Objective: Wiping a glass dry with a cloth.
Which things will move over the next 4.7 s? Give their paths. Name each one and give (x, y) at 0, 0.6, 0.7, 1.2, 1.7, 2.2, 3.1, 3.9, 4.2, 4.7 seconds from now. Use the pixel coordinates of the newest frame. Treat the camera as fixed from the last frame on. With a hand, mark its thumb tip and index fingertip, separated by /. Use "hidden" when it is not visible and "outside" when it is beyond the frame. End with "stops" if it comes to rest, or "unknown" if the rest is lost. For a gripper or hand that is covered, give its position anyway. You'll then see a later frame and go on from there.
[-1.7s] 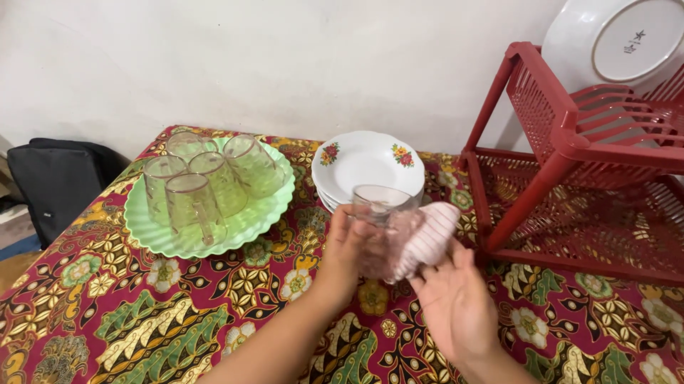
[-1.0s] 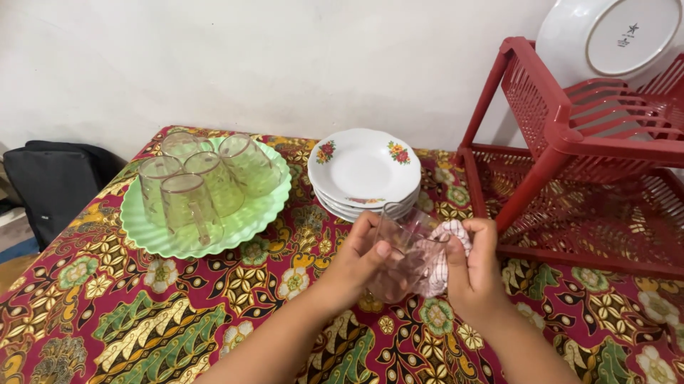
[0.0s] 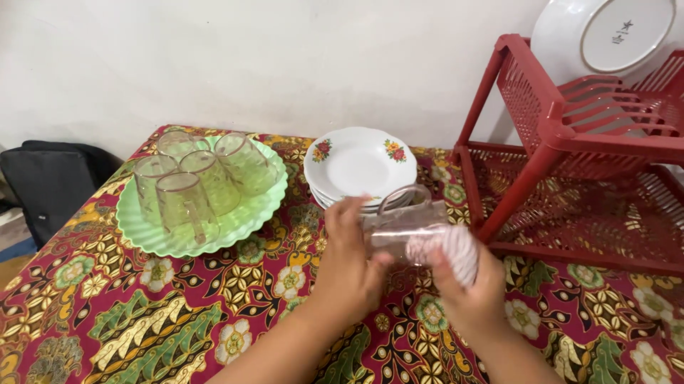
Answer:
clear glass mug: (406, 233) (415, 245) (415, 244) (412, 240) (405, 241) (402, 259) (388, 230) (400, 241) (386, 240) (405, 266)
pink checked cloth: (449, 252) (445, 249) (444, 248) (460, 249) (488, 222) (389, 249) (420, 233) (439, 240) (409, 239) (389, 257)
left hand: (388, 252)/(378, 206) (397, 272)/(413, 259) (395, 266)/(419, 251) (399, 270)/(393, 219) (384, 269)/(389, 217) (377, 265)/(384, 223) (390, 270)/(377, 221) (380, 245)/(375, 216) (359, 235)/(373, 217) (382, 262)/(387, 229)
right hand: (436, 249)/(436, 243) (446, 226)/(431, 229) (443, 227)/(432, 223) (450, 243)/(449, 244) (524, 231)/(499, 202) (407, 345)/(375, 256) (406, 264)/(415, 244) (460, 248)/(456, 228) (406, 314)/(394, 260) (383, 332)/(383, 257)

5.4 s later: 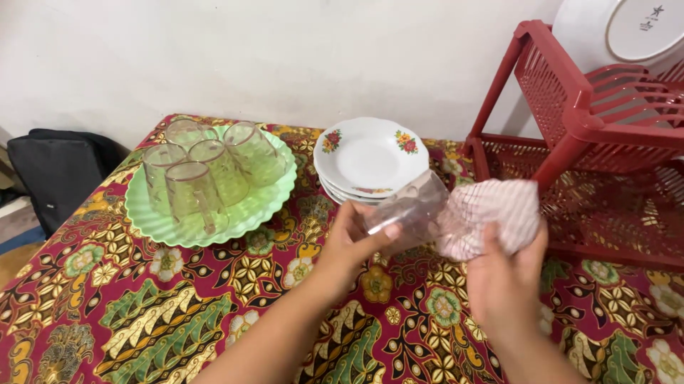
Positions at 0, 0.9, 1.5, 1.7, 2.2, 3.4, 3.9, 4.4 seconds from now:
clear glass mug: (408, 215) (407, 244) (405, 217) (382, 231) (385, 218) (383, 216) (384, 223) (381, 216)
pink checked cloth: (489, 218) (456, 217) (391, 260) (417, 242) (429, 228) (394, 271) (387, 268) (383, 269)
left hand: (391, 233)/(377, 218) (390, 256)/(420, 220) (396, 235)/(411, 203) (382, 226)/(398, 202) (385, 220)/(384, 191) (361, 209)/(404, 203) (357, 214)/(402, 221) (338, 204)/(396, 198)
right hand: (481, 231)/(502, 191) (433, 254)/(442, 236) (385, 298)/(384, 278) (407, 265)/(416, 251) (409, 262)/(428, 247) (391, 294)/(383, 278) (384, 291)/(385, 272) (390, 299)/(377, 279)

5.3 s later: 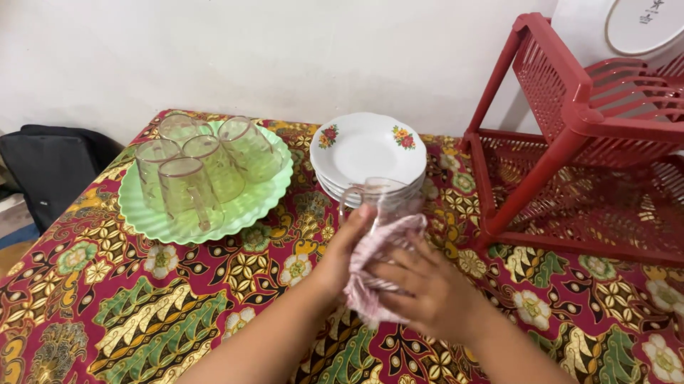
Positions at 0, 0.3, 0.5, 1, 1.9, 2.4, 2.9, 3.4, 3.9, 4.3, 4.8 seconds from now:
clear glass mug: (383, 211) (396, 240) (386, 215) (386, 227) (382, 211) (379, 215) (395, 246) (376, 218) (378, 211) (397, 218) (412, 227)
pink checked cloth: (379, 267) (438, 229) (384, 269) (420, 252) (387, 259) (391, 259) (448, 242) (392, 268) (378, 268) (399, 256) (375, 273)
left hand: (372, 214)/(400, 207) (396, 244)/(409, 220) (359, 205)/(403, 202) (365, 207)/(397, 196) (354, 208)/(400, 204) (355, 210)/(391, 201) (400, 247)/(406, 209) (354, 203)/(401, 203) (358, 212)/(390, 197) (375, 228)/(398, 218) (400, 237)/(411, 219)
right hand: (381, 301)/(370, 286) (413, 260)/(421, 238) (387, 296)/(377, 282) (412, 279)/(406, 267) (388, 284)/(379, 262) (386, 287)/(383, 248) (452, 237)/(455, 204) (386, 299)/(372, 282) (379, 294)/(374, 280) (389, 301)/(375, 273) (374, 304)/(368, 279)

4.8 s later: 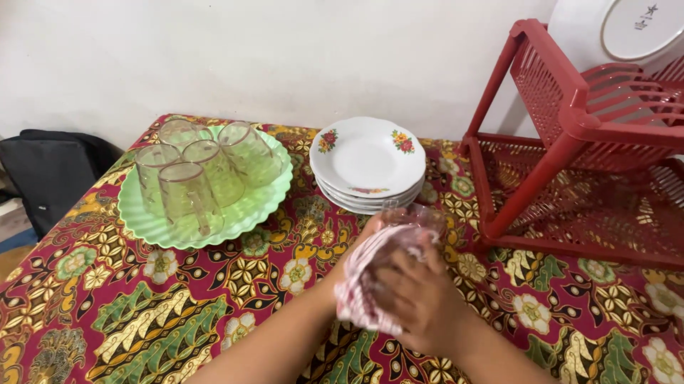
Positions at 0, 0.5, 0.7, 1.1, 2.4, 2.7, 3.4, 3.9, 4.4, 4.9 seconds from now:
clear glass mug: (410, 229) (387, 223) (393, 262) (406, 264) (415, 231) (434, 234) (428, 224) (390, 207) (415, 249) (393, 229)
pink checked cloth: (374, 275) (368, 279) (465, 234) (427, 259) (460, 239) (513, 222) (404, 251) (386, 255) (453, 235) (476, 214)
left hand: (398, 239)/(410, 221) (368, 222)/(399, 216) (380, 229)/(416, 220) (415, 269)/(413, 234) (403, 261)/(398, 211) (411, 275)/(433, 260) (401, 271)/(399, 209) (375, 225)/(382, 221) (430, 278)/(409, 232) (384, 237)/(385, 202)
right hand: (373, 306)/(367, 281) (377, 315)/(362, 294) (434, 288)/(432, 240) (427, 239)/(407, 238) (448, 248)/(472, 203) (499, 222)/(532, 189) (399, 274)/(398, 236) (396, 285)/(377, 252) (445, 248)/(447, 232) (458, 234)/(471, 203)

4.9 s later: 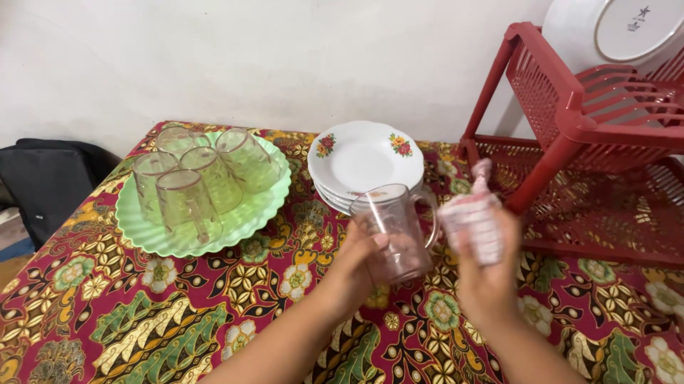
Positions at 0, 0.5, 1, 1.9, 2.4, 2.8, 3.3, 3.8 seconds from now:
clear glass mug: (391, 235) (396, 248) (407, 260) (375, 218) (375, 220) (396, 244) (400, 257) (419, 254)
pink checked cloth: (474, 219) (435, 227) (445, 221) (399, 261) (386, 269) (450, 220) (427, 236) (460, 218)
left hand: (383, 243)/(383, 207) (378, 228)/(407, 219) (393, 246)/(410, 254) (355, 204)/(391, 217) (343, 205)/(380, 214) (378, 222)/(396, 214) (394, 232)/(414, 224) (421, 275)/(413, 226)
right hand: (457, 239)/(469, 208) (428, 262)/(426, 227) (429, 256)/(440, 215) (388, 278)/(399, 268) (386, 283)/(383, 273) (438, 250)/(450, 216) (423, 260)/(427, 219) (464, 227)/(474, 208)

